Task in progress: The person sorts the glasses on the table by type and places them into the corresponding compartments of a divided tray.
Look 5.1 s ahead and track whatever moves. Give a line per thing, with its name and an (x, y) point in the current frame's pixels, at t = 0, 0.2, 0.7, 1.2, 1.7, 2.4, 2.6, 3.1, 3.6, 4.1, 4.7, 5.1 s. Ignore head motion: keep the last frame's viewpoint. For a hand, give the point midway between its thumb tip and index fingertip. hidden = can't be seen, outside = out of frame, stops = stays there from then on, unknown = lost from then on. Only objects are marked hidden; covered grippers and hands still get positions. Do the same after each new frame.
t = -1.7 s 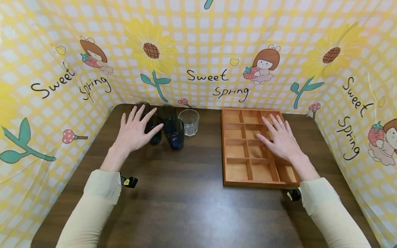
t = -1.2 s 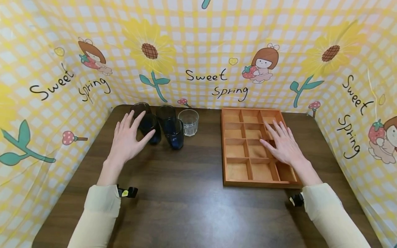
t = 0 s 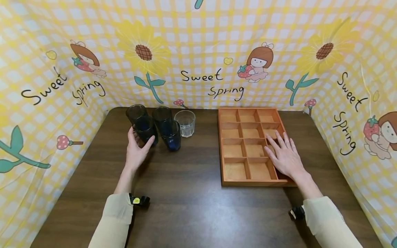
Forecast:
tall smoky gray glass: (146, 131) (145, 131) (145, 131) (145, 131) (142, 136) (144, 142) (146, 145) (153, 152) (166, 154) (182, 150) (197, 142) (205, 136)
left hand: (138, 130) (139, 130) (141, 132) (143, 132) (142, 135) (142, 141) (144, 146) (151, 153) (164, 155) (178, 151) (192, 143) (200, 137)

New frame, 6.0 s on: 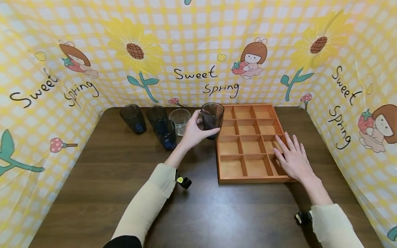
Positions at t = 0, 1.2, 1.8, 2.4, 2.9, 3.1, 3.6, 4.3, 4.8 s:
tall smoky gray glass: (212, 119) (223, 106) (223, 103) (224, 107) stops
left hand: (207, 121) (218, 106) (217, 102) (219, 106) (219, 108) (218, 108) (216, 113) (208, 139) (183, 149)

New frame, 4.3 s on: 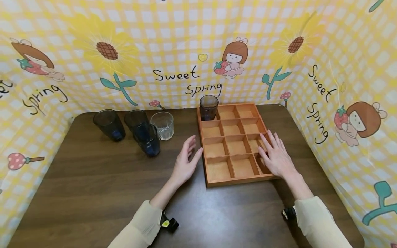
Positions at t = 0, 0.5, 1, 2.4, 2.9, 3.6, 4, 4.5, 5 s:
left hand: (192, 142) (167, 155) (113, 154) (100, 132) (104, 129) (105, 127) stops

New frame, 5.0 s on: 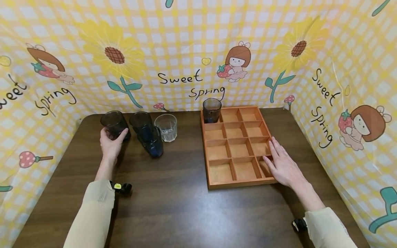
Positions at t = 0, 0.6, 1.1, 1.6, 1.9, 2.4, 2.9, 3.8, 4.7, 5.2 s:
tall smoky gray glass: (115, 125) (115, 132) (108, 131) (116, 120) (129, 115) (161, 111) (192, 119) (207, 118) (214, 124) (215, 126)
left hand: (113, 127) (113, 132) (109, 135) (117, 124) (129, 119) (159, 115) (188, 121) (202, 120) (207, 124) (207, 127)
right hand: (259, 149) (259, 149) (258, 149) (258, 149) (259, 150) (260, 152) (260, 154) (261, 157) (261, 160) (260, 160)

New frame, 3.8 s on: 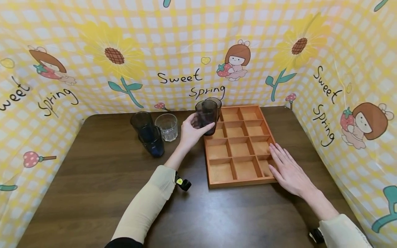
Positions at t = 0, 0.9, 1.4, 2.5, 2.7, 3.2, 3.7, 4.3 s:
tall smoky gray glass: (207, 117) (214, 123) stops
left hand: (202, 119) (207, 123) (207, 127) (201, 128) (194, 134) (155, 142) (125, 138) (124, 132)

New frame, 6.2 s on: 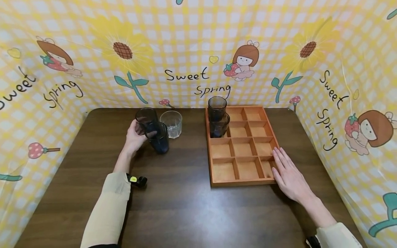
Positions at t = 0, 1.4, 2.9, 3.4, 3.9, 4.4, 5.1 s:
tall smoky gray glass: (148, 121) (133, 134) (168, 153) (196, 150) (207, 145) (217, 139) (225, 138)
left hand: (145, 126) (131, 136) (165, 154) (192, 152) (202, 147) (211, 141) (215, 140)

